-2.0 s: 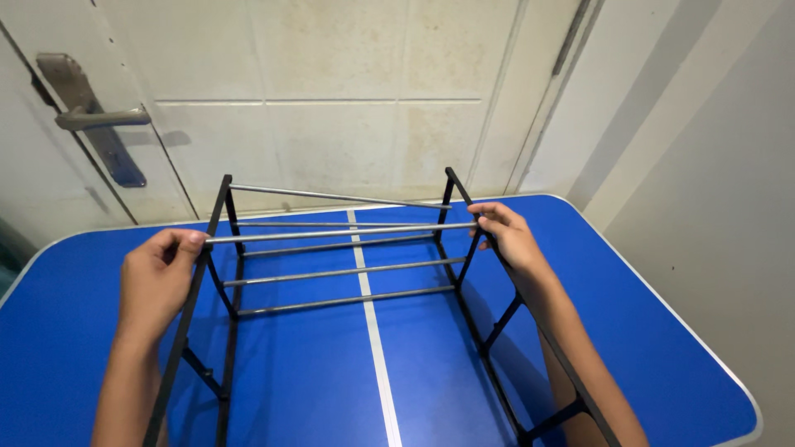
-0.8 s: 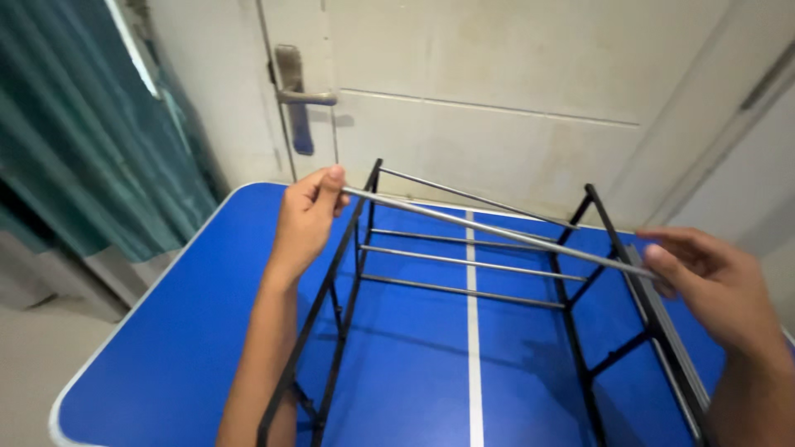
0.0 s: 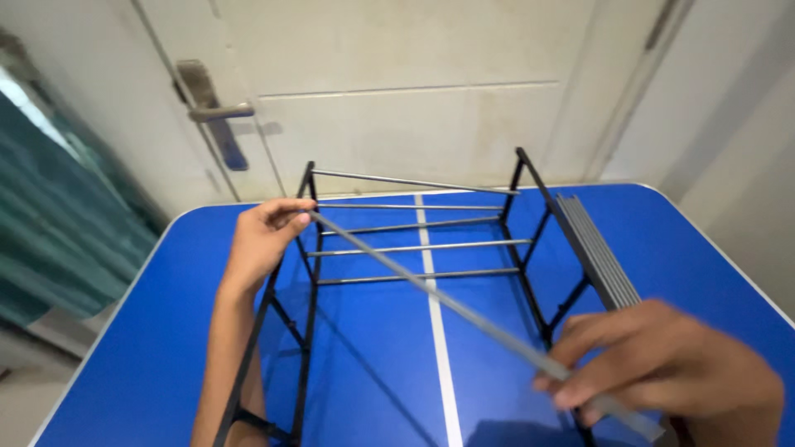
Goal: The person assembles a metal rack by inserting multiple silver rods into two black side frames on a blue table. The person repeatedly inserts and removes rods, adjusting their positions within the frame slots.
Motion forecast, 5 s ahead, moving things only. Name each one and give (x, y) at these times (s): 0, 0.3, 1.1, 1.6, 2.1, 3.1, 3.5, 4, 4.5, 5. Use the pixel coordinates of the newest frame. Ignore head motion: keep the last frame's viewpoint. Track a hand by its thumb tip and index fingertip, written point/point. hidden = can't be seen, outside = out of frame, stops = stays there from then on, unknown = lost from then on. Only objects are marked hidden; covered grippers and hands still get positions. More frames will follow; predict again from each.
silver metal rod: (429, 289) (418, 303) (524, 238) (721, 226) (713, 269) (633, 283) hidden hidden hidden hidden
black rack side frame with rods attached: (283, 304) (320, 297) (320, 297) (320, 297) (305, 300) (301, 297) (301, 314) (291, 313) (290, 307) (295, 307)
black rack side frame: (565, 286) (565, 286) (565, 286) (565, 286) (565, 286) (565, 286) (565, 286) (566, 297) (576, 298) (578, 295)
left hand: (309, 216)/(310, 202) (307, 214)/(311, 200) (392, 324)/(414, 303) (322, 255)/(326, 218) (291, 241)/(291, 228) (302, 221)/(304, 208) (297, 235)/(302, 224) (334, 258)/(332, 251) (332, 249)/(332, 249) (334, 247)/(334, 251)
right hand: (599, 399)/(570, 387) (579, 443)/(543, 432) (612, 186)/(587, 195) outside (695, 220)/(691, 225) (627, 265)/(629, 261) (615, 221)/(611, 212) (546, 236)/(544, 225) (544, 227)/(539, 225) (543, 224)/(540, 223)

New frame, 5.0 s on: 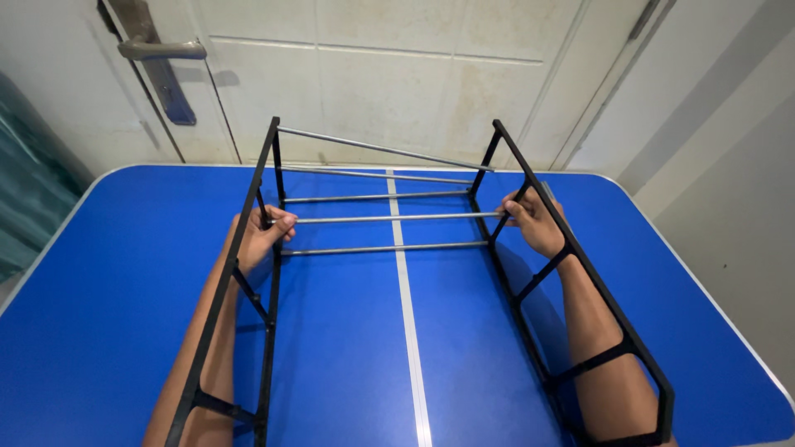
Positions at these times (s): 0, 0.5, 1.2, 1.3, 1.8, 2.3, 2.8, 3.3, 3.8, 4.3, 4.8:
silver metal rod: (391, 217) (393, 217) (397, 207) (396, 210) (390, 225) (383, 232) (375, 238) (370, 236) (387, 226) (252, 181) (262, 181)
black rack side frame with rods attached: (248, 279) (250, 279) (241, 276) (244, 276) (260, 288) (260, 290) (275, 285) (265, 289) (211, 294) stops
black rack side frame: (540, 273) (543, 271) (547, 269) (540, 270) (527, 263) stops
left hand: (293, 217)/(293, 221) (292, 211)/(292, 224) (283, 203)/(282, 228) (284, 204)/(283, 227) (294, 211)/(293, 224) (292, 211)/(298, 220) (293, 223)/(295, 220) (290, 229)/(292, 210) (287, 207)/(296, 181) (132, 152)/(152, 159) (151, 147)/(166, 153)
right hand: (508, 201)/(505, 200) (509, 200)/(507, 199) (513, 199)/(510, 193) (513, 206)/(511, 193) (570, 163)/(568, 153) (351, 223)/(355, 211) (326, 228)/(319, 220) (327, 215)/(327, 202) (328, 211)/(322, 190) (405, 184)/(412, 167) (459, 180)/(458, 158)

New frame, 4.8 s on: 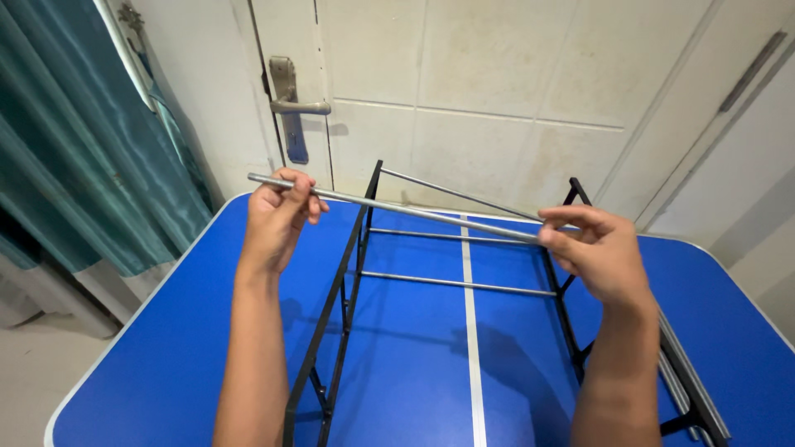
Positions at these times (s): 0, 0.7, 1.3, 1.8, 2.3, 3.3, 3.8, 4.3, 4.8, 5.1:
silver metal rod: (404, 209) (442, 190) (460, 232) (663, 250) (679, 298) (693, 343) hidden hidden hidden hidden
black rack side frame with rods attached: (342, 292) (342, 292) (342, 292) (342, 292) (355, 288) (355, 271) (358, 287) (362, 305) stops
left hand: (302, 180)/(309, 186) (295, 167)/(309, 172) (407, 286)/(435, 271) (371, 206)/(386, 191) (363, 189)/(376, 179) (373, 214)/(376, 204) (381, 211)/(382, 199) (376, 211)/(377, 211) (383, 272)/(378, 262) (377, 268)/(378, 267)
right hand: (546, 229)/(546, 211) (590, 220)/(575, 194) (490, 206)/(467, 218) (554, 172)/(560, 144) outside (670, 310)/(669, 304) (655, 264)/(661, 257) (457, 287)/(452, 269) (401, 281)/(403, 275) (404, 276)/(405, 273)

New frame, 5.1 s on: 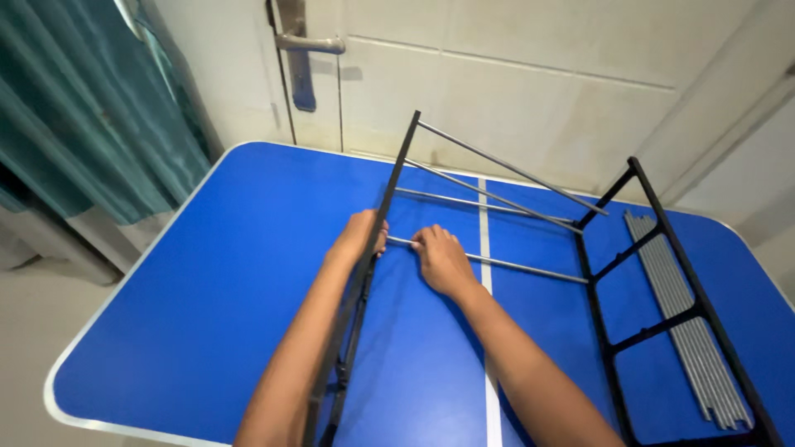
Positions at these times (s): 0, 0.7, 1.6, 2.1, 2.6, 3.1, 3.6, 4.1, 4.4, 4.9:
silver metal rod: (484, 260) (491, 271) (492, 274) (493, 272) (492, 271) (492, 272) (488, 264) stops
black rack side frame with rods attached: (366, 267) (381, 267) (390, 271) (392, 275) (391, 272) (393, 277) (390, 273) (377, 266) (376, 264) (366, 267)
black rack side frame: (646, 310) (646, 310) (646, 310) (646, 310) (646, 310) (646, 310) (646, 310) (646, 310) (646, 310) (657, 328)
left hand: (383, 231)/(384, 231) (385, 255)/(385, 245) (386, 256)/(383, 243) (386, 255)/(382, 242) (390, 255)/(383, 244) (380, 253)/(387, 243) (383, 250)/(387, 245) (377, 238)/(376, 233) stops
right hand: (414, 246)/(415, 243) (395, 254)/(399, 249) (390, 259)/(397, 253) (396, 260)/(398, 248) (403, 255)/(396, 247) (403, 258)/(399, 242) (487, 208)/(487, 186) outside/(786, 250) (634, 271)/(629, 257) (604, 277)/(601, 275)

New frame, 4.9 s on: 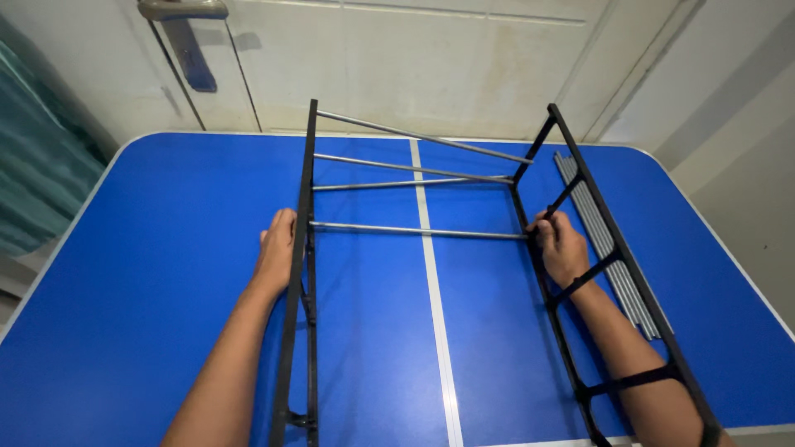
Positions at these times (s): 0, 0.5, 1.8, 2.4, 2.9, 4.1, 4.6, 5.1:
silver metal rod: (420, 231) (419, 233) (397, 217) (414, 228) (413, 229) (448, 181) (566, 106) (596, 201)
black rack side frame with rods attached: (302, 261) (303, 264) (305, 262) (305, 262) (305, 262) (312, 261) (264, 258) (269, 255)
black rack side frame: (584, 273) (584, 275) (592, 279) (597, 298) (591, 297) (603, 300) (670, 322) (668, 331)
left hand: (302, 226)/(301, 225) (300, 231)/(304, 219) (270, 204)/(273, 231) (277, 205)/(281, 231) (280, 205)/(283, 232) (297, 209)/(321, 229) (272, 200)/(292, 217) (271, 201)/(290, 220)
right hand: (541, 220)/(538, 218) (541, 222)/(539, 217) (546, 221)/(555, 204) (536, 228)/(534, 215) (516, 246)/(518, 226) (559, 223)/(557, 224) (622, 206)/(616, 214) (627, 239)/(621, 246)

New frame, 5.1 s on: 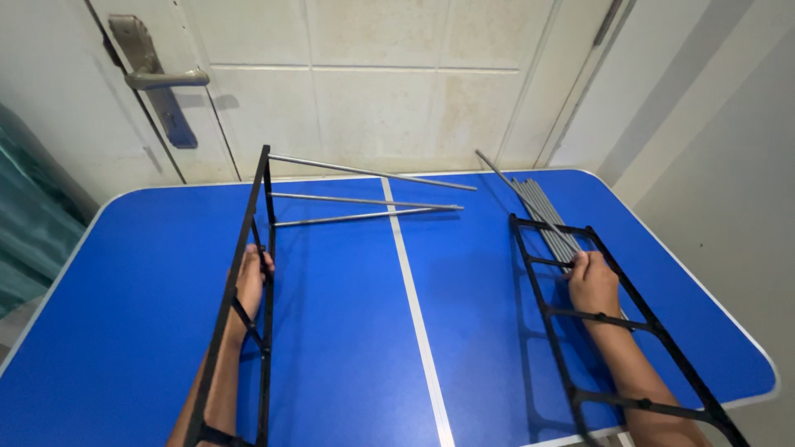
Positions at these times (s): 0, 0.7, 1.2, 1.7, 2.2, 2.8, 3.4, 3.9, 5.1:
silver metal rod: (544, 221) (542, 246) (536, 254) (535, 250) (521, 251) (519, 247) (653, 268) (569, 254) (579, 248)
black rack side frame: (601, 320) (609, 344) (601, 351) (592, 326) (555, 329) (486, 293) (442, 268) (440, 274) (436, 265)
left hand: (251, 246)/(271, 263) (256, 253)/(271, 262) (199, 157)/(200, 157) (673, 392)/(680, 338) (672, 416)/(647, 375) (505, 305)/(527, 283) (449, 241)/(457, 214) (454, 249)/(462, 224) (455, 253)/(466, 233)
right hand: (581, 254)/(578, 261) (563, 298)/(558, 280) (551, 301)/(547, 291) (552, 292)/(548, 275) (526, 276)/(523, 271) (604, 284)/(601, 272) (766, 330)/(750, 331) (623, 305)/(623, 301) (558, 287)/(595, 260)

